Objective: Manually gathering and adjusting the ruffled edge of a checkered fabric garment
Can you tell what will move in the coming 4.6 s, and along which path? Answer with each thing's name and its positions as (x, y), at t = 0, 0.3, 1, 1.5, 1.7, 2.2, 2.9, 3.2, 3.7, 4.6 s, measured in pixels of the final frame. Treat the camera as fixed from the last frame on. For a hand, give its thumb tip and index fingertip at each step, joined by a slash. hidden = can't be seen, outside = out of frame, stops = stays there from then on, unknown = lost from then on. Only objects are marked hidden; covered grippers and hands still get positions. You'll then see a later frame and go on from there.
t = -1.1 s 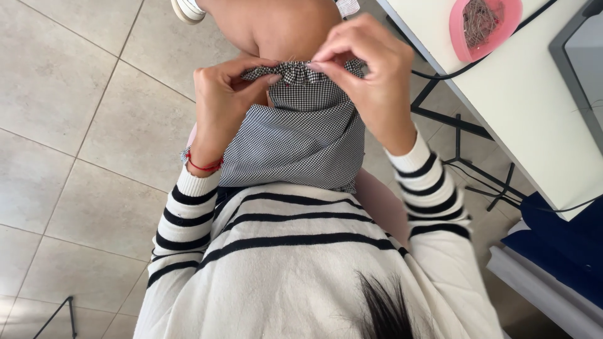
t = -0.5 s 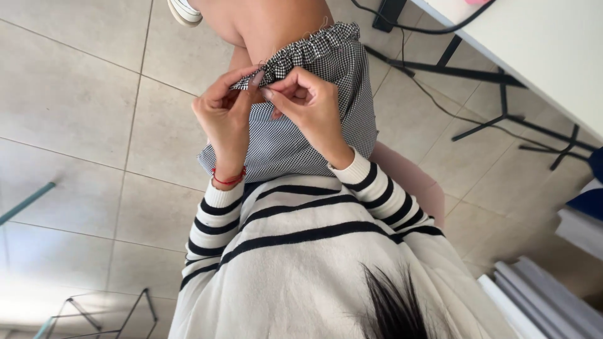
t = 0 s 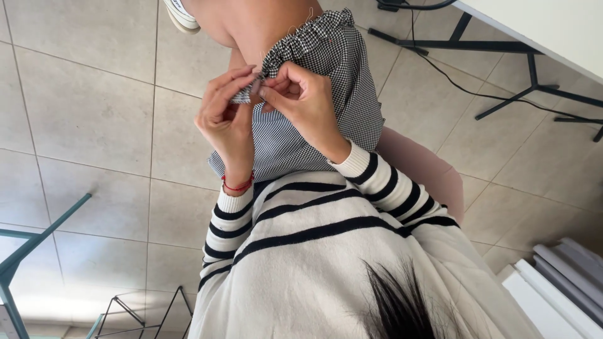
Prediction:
black-and-white checkered ruffled garment: (301, 132) (300, 133) (298, 133) (296, 134) (297, 135) (312, 114) (280, 168) (272, 160) (295, 122) (286, 124)
left hand: (255, 82)/(254, 77) (246, 79)/(238, 73) (241, 79)/(225, 76) (248, 76)/(230, 79) (250, 78)/(229, 80) (264, 63)/(251, 51) (168, 206)/(152, 186) (115, 173)/(89, 155) (221, 87)/(206, 67) (208, 141)/(234, 101)
right hand: (260, 93)/(263, 89) (256, 94)/(261, 91) (254, 93)/(262, 91) (257, 96)/(268, 95) (258, 94)/(268, 93) (363, 27)/(351, 9) (348, 102)/(344, 101) (357, 153)/(343, 122) (376, 47)/(377, 49) (391, 37)/(386, 43)

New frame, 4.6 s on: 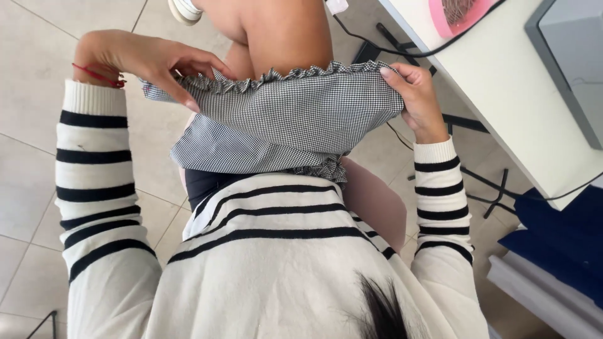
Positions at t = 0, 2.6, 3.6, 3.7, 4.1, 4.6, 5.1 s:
black-and-white checkered ruffled garment: (278, 118) (227, 102) (254, 128) (258, 128) (276, 152) (267, 151) (286, 138)
left hand: (197, 110)/(234, 83) (63, 129)/(67, 120) (320, 155)/(322, 146) (319, 162)/(327, 153) (340, 227)/(346, 195) (333, 192)/(349, 181) (310, 112)/(311, 99)
right hand: (381, 71)/(376, 75) (442, 108)/(451, 110) (359, 161)/(346, 123) (352, 162)/(344, 137) (367, 187)/(377, 191) (363, 171)/(340, 176) (329, 110)/(342, 104)

